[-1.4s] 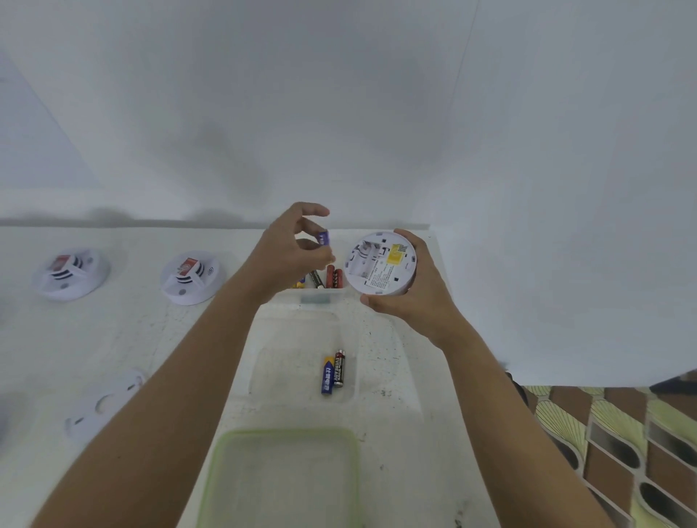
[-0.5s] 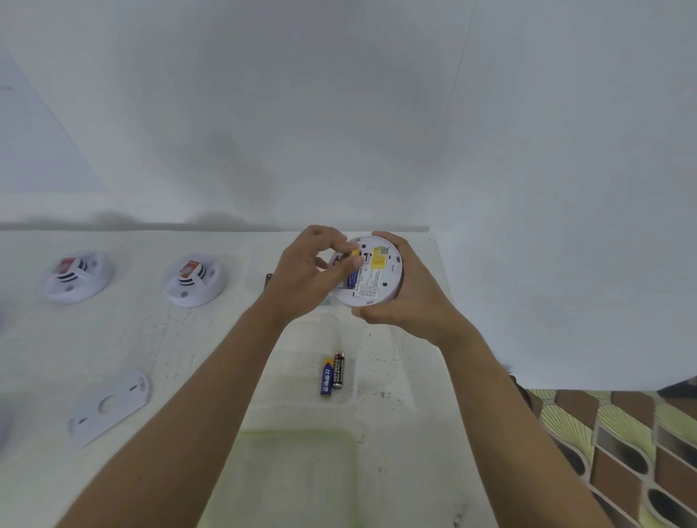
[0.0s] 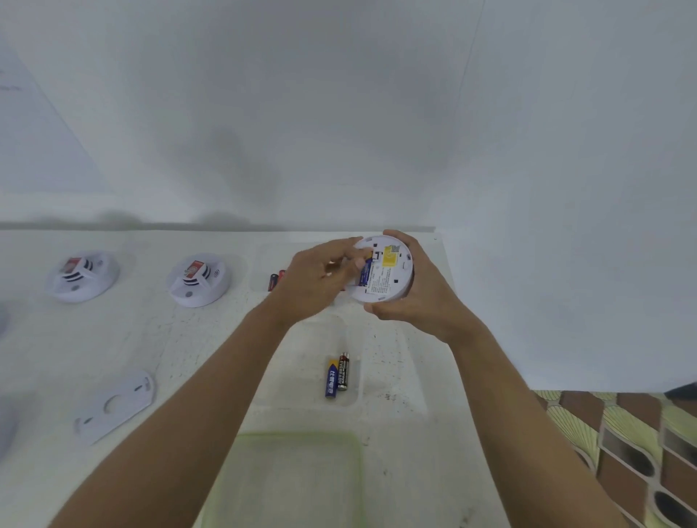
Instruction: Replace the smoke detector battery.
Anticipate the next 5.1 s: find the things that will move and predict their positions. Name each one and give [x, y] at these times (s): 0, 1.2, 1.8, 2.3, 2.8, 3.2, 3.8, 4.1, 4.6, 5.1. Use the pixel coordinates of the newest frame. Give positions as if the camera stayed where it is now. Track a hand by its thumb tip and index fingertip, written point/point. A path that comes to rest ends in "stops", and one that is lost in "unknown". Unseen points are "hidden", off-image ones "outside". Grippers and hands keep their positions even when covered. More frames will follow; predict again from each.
round white smoke detector: [380, 269] [378, 275] [375, 272] [328, 284] [239, 324] [175, 358] [167, 385] [146, 407] [83, 433] [71, 436]
blue and yellow AA battery: [366, 271] [367, 274] [362, 275] [313, 285] [221, 326] [157, 360] [153, 384] [131, 405] hidden hidden
blue and yellow AA battery: hidden hidden [347, 257] [298, 284] [205, 325] [136, 362] [139, 383] [117, 406] hidden hidden
white plastic mounting plate: [114, 406] [114, 406] [114, 406] [114, 406] [108, 411] [103, 415] [95, 421] [33, 416] [16, 460] outside
left hand: [359, 259]/[370, 252] [304, 275]/[294, 279] [326, 248]/[339, 246] [293, 300]/[297, 283] [199, 343]/[216, 320] [126, 375]/[145, 349] [116, 436]/[98, 386] [64, 432]/[72, 382] [49, 481]/[67, 386] [34, 492]/[55, 393]
right hand: [371, 311]/[381, 242] [370, 317]/[386, 247] [361, 314]/[385, 244] [317, 336]/[333, 254] [236, 382]/[244, 288] [159, 425]/[183, 319] [143, 450]/[181, 348] [127, 476]/[164, 360] [79, 508]/[81, 382] [64, 515]/[67, 383]

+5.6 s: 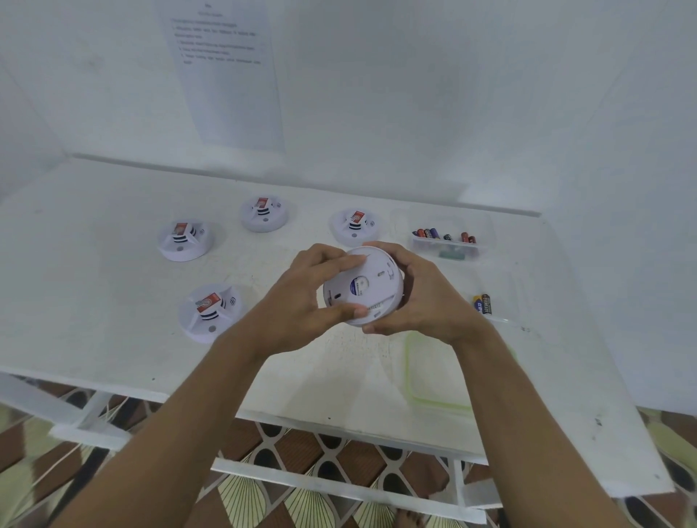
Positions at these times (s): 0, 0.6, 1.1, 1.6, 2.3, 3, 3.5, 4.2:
left hand: [363, 308]/[363, 257] [358, 314]/[368, 263] [361, 313]/[354, 257] [363, 319]/[358, 267] [358, 318]/[351, 268] [367, 310]/[355, 271] stops

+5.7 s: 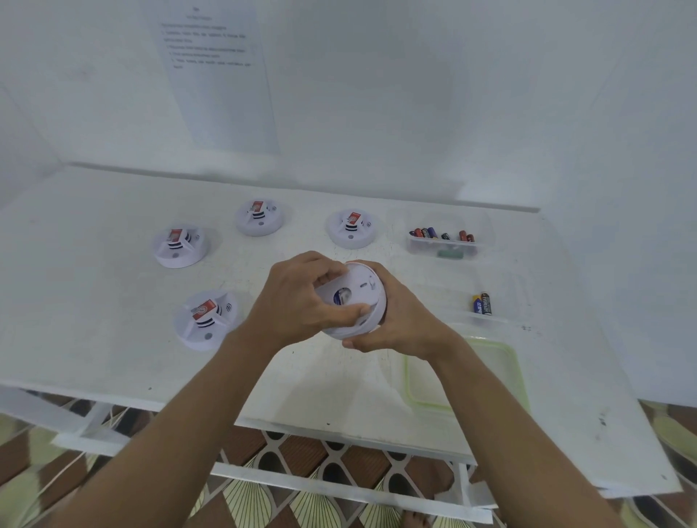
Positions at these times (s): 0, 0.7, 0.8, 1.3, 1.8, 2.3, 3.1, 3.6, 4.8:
round white smoke detector: [354, 302] [354, 306] [357, 306] [364, 307] [370, 297] [374, 297] [374, 298] [374, 291] [342, 273]
white plastic mounting plate: [345, 295] [344, 299] [348, 300] [338, 299] [341, 284] [364, 286] [368, 294] [372, 279] hidden
left hand: [367, 306]/[347, 272] [363, 315]/[348, 275] [362, 320]/[351, 275] [349, 313]/[343, 279] [351, 303]/[343, 257] [380, 303]/[365, 253] [376, 314]/[370, 262] [336, 313]/[348, 273] [340, 299]/[316, 243]
right hand: [348, 343]/[347, 271] [351, 348]/[346, 274] [357, 348]/[348, 273] [362, 351]/[357, 274] [365, 344]/[359, 266] [371, 346]/[365, 262] [372, 344]/[366, 264] [372, 309]/[355, 273] [367, 279]/[368, 247]

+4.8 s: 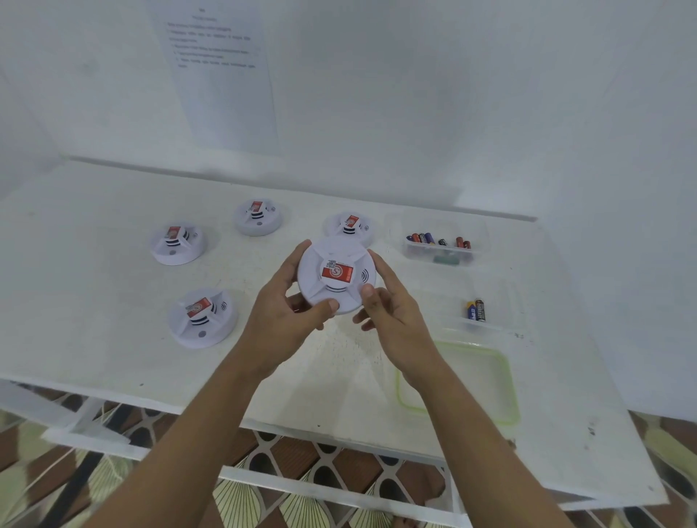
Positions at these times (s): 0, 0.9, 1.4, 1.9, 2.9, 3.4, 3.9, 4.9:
round white smoke detector: [337, 275] [336, 274] [321, 281] [310, 291] [325, 255] [327, 259] [324, 272] [322, 297]
left hand: [334, 301]/[312, 245] [333, 301]/[312, 246] [309, 303]/[294, 254] [293, 312]/[275, 263] [319, 266]/[301, 233] [323, 266]/[304, 234] [319, 278]/[305, 250] [313, 301]/[313, 279]
right hand: [361, 283]/[364, 250] [361, 282]/[363, 249] [342, 283]/[343, 250] [323, 302]/[327, 264] [347, 261]/[346, 221] [342, 267]/[347, 227] [337, 277]/[344, 245] [330, 303]/[336, 289]

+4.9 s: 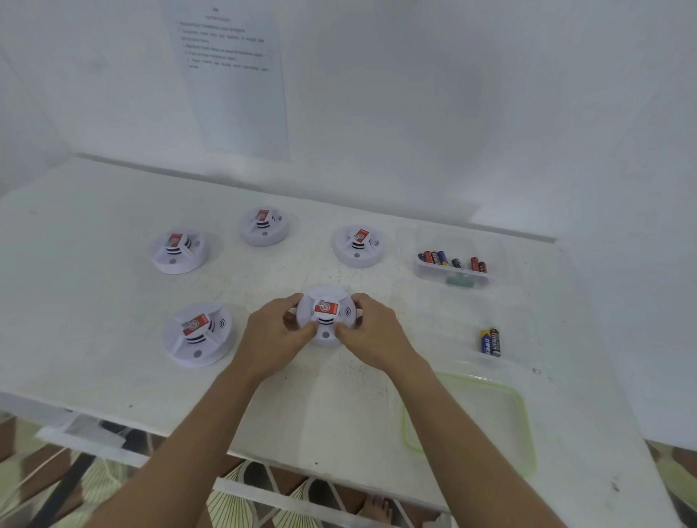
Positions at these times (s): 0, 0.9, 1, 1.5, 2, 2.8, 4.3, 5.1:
round white smoke detector: [359, 245] [359, 245] [359, 245] [351, 233] [333, 249] [374, 275] [408, 258] [404, 258]
white plastic mounting plate: hidden hidden hidden hidden [325, 246] [369, 269] [400, 253] [389, 246]
left hand: [317, 323]/[318, 299] [307, 274]/[295, 266] [307, 273]/[296, 266] [308, 268]/[297, 260] [307, 249]/[322, 250] [369, 296]/[364, 247] [406, 267]/[392, 241] [397, 258]/[381, 239]
right hand: [335, 326]/[341, 310] [347, 254]/[353, 219] [343, 260]/[357, 222] [333, 250]/[349, 215] [327, 263]/[344, 221] [373, 316]/[371, 249] [411, 280]/[398, 235] [398, 293]/[398, 228]

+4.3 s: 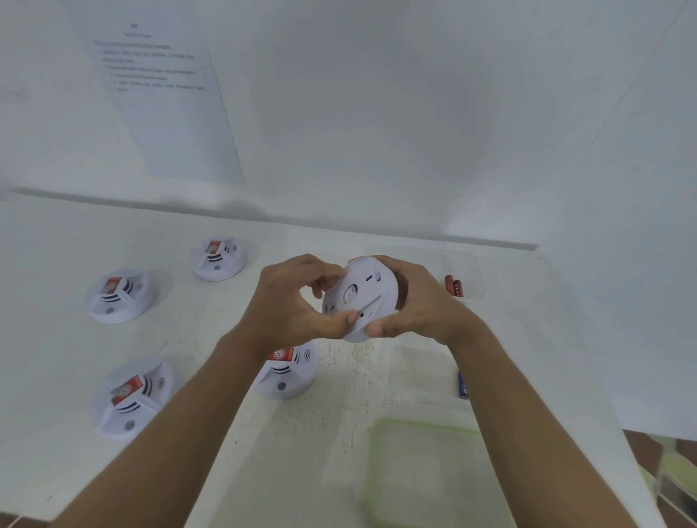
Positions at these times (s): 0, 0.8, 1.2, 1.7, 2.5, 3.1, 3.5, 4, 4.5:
round white smoke detector: [363, 297] [361, 295] [369, 280] [367, 276] [289, 289] [246, 329] [233, 388] [260, 401] [373, 366]
white plastic mounting plate: [353, 293] [341, 285] [313, 268] [285, 299] hidden hidden [279, 301] stops
left hand: [359, 311]/[345, 277] [348, 301]/[333, 276] [310, 289]/[298, 265] [289, 314]/[276, 286] [275, 303]/[269, 263] [215, 334]/[215, 317] [203, 361]/[201, 362] [225, 374]/[240, 375] [354, 331]/[355, 345]
right hand: [364, 326]/[353, 268] [356, 337]/[353, 260] [364, 323]/[371, 253] [353, 313]/[372, 247] [328, 284]/[325, 272] [257, 351]/[281, 301] [227, 461]/[245, 332] [257, 462]/[266, 350] [364, 417]/[371, 320]

